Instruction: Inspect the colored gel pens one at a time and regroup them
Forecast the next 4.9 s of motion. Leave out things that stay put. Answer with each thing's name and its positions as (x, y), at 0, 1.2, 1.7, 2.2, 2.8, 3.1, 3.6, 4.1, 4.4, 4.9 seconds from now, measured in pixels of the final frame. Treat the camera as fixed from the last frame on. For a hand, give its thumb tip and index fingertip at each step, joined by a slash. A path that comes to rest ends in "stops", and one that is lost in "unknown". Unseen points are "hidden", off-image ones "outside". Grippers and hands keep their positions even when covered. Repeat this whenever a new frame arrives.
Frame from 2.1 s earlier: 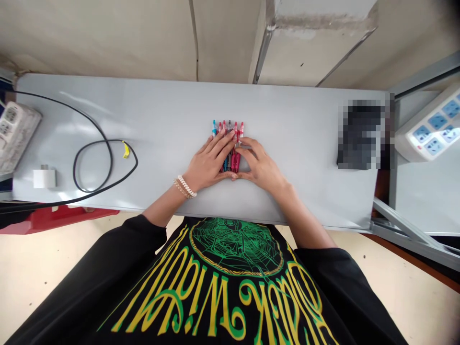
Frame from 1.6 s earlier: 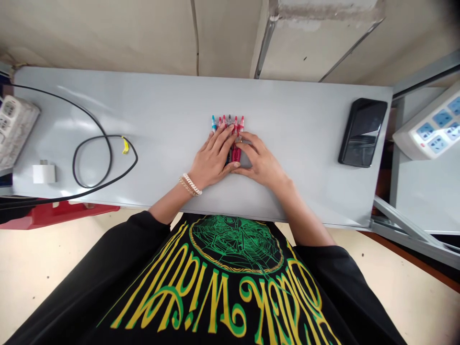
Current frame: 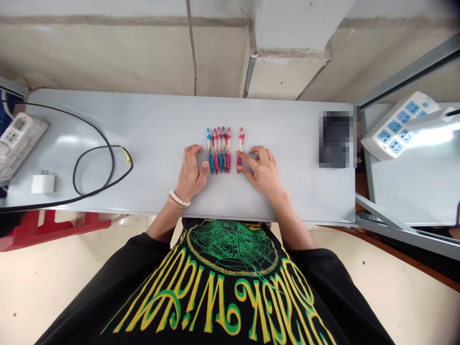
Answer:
pink gel pen: (240, 149) (252, 152) (252, 153) (252, 153) (252, 152) (252, 152) (252, 152) (253, 151) (256, 153) (237, 148)
left hand: (207, 164)/(205, 148) (209, 160)/(205, 149) (211, 154)/(204, 147) (209, 144)/(205, 144) (213, 149)/(206, 143) (212, 149)/(206, 143) (212, 146)/(206, 144) (209, 145)/(205, 143) (205, 146)/(201, 142) (235, 140)/(234, 139)
right hand: (239, 167)/(239, 154) (245, 163)/(244, 160) (246, 163)/(244, 160) (246, 162)/(244, 161) (246, 162)/(243, 160) (246, 162)/(244, 161) (245, 162)/(243, 161) (250, 162)/(244, 162) (252, 167)/(248, 163) (251, 161)/(246, 158)

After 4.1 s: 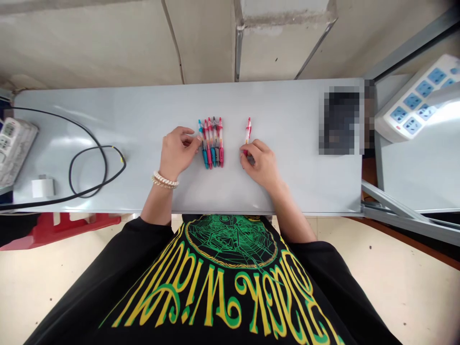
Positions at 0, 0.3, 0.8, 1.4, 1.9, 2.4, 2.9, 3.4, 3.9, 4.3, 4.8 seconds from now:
pink gel pen: (247, 142) (250, 143) (221, 138) (205, 126) (208, 126) (213, 128) (214, 122) (211, 128) (207, 127) stops
left hand: (200, 138)/(195, 136) (194, 140)/(190, 136) (220, 131)/(221, 131) (200, 118)/(204, 126) (203, 119)/(207, 125) (207, 122)/(210, 126) (197, 118)/(201, 121) (209, 123)/(212, 126) (204, 119)/(208, 126) stops
right hand: (245, 154)/(239, 153) (247, 159)/(243, 154) (241, 153)/(236, 150) (230, 137)/(224, 133) (233, 136)/(229, 136) (225, 143)/(223, 120) (247, 135)/(234, 131) (235, 145)/(215, 132) (234, 140)/(229, 136) (234, 143)/(229, 136) (236, 142)/(230, 137)

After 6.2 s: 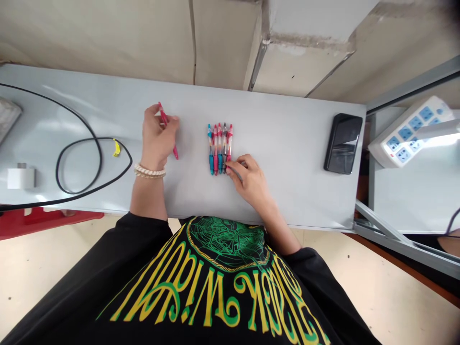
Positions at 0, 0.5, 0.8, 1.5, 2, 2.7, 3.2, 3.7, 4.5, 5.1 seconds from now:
pink gel pen: (169, 131) (178, 130) stops
pink gel pen: (229, 149) (242, 148) (227, 151) (223, 141) (223, 142) (224, 138) (225, 143) (229, 147) (229, 148) (194, 140)
left hand: (178, 115)/(163, 107) (195, 124)/(182, 109) (225, 138)/(223, 130) (216, 126)/(212, 134) (217, 127)/(214, 135) (203, 118)/(207, 128) (215, 125)/(216, 133) (220, 132)/(222, 139) (222, 133)/(222, 139) (180, 110)/(200, 135)
right hand: (229, 169)/(225, 165) (244, 165)/(241, 156) (242, 172)/(238, 166) (242, 157)/(239, 153) (239, 159)/(233, 157) (252, 158)/(240, 151) (243, 161)/(227, 152) (237, 158)/(243, 142) (244, 162)/(239, 156) (219, 175)/(220, 169)

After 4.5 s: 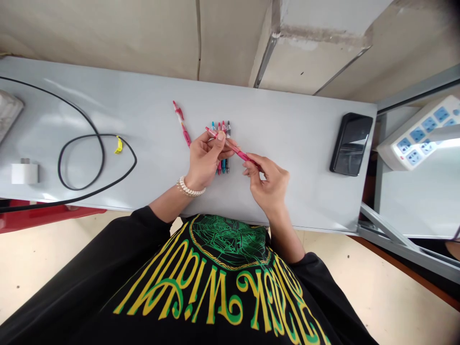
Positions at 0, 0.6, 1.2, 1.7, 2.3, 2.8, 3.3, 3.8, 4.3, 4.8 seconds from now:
pink gel pen: (234, 148) (197, 138) (166, 124) (178, 126) stops
gray gel pen: (228, 148) (228, 148) (228, 148) (242, 148) (229, 144) (229, 142) (232, 146) (248, 150) (234, 148) (232, 146)
left hand: (227, 132)/(226, 138) (184, 108)/(204, 134) (123, 88)/(158, 102) (180, 104)/(167, 98) (222, 130)/(222, 135) (221, 128)/(223, 134) (228, 131)/(228, 136) (208, 126)/(215, 126) (228, 132)/(230, 137) (222, 127)/(226, 133)
right hand: (249, 162)/(243, 157) (223, 175)/(223, 169) (229, 170)/(225, 162) (246, 164)/(245, 157) (245, 162)/(236, 156) (246, 156)/(241, 152) (240, 159)/(236, 143) (262, 161)/(252, 156) (247, 159)/(240, 142) (249, 160)/(245, 153)

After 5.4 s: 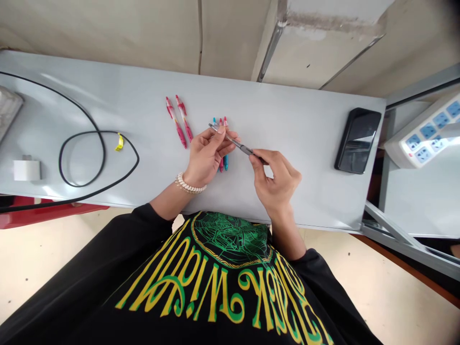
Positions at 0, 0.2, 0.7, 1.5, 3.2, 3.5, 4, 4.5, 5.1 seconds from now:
gray gel pen: (236, 142) (237, 143) (230, 143) (183, 138) (158, 123) stops
pink-topped pen with teal grip: (226, 145) (226, 145) (226, 145) (226, 145) (249, 146) (235, 158) (236, 148) (231, 144) (235, 149)
left hand: (227, 123)/(228, 130) (227, 123)/(228, 130) (224, 120)/(226, 129) (146, 103)/(168, 117) (159, 94)/(153, 95) (231, 142)/(235, 133) (232, 128)/(231, 138) (230, 125)/(229, 137) (231, 126)/(232, 139)
right hand: (254, 156)/(250, 150) (253, 158)/(249, 149) (243, 160)/(238, 164) (238, 168)/(236, 163) (258, 166)/(258, 158) (255, 169)/(248, 165) (249, 164)/(248, 154) (251, 164)/(248, 155) (245, 163)/(242, 147)

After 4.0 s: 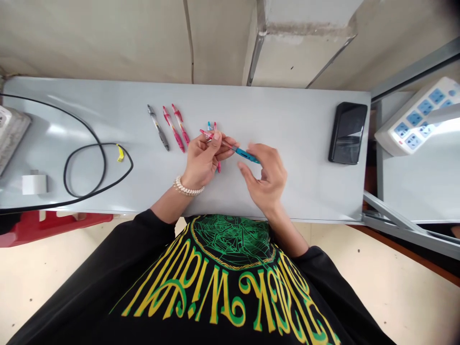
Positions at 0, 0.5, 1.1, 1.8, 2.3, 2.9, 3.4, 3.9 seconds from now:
left hand: (225, 128)/(225, 139) (223, 126)/(224, 137) (225, 127)/(227, 139) (209, 121)/(217, 129) (220, 125)/(222, 135) (220, 126)/(222, 136) stops
right hand: (244, 162)/(243, 152) (246, 161)/(243, 152) (240, 160)/(236, 146) (249, 158)/(240, 153) (244, 161)/(235, 152) (245, 161)/(246, 150) (245, 162)/(246, 153) (244, 165)/(242, 155)

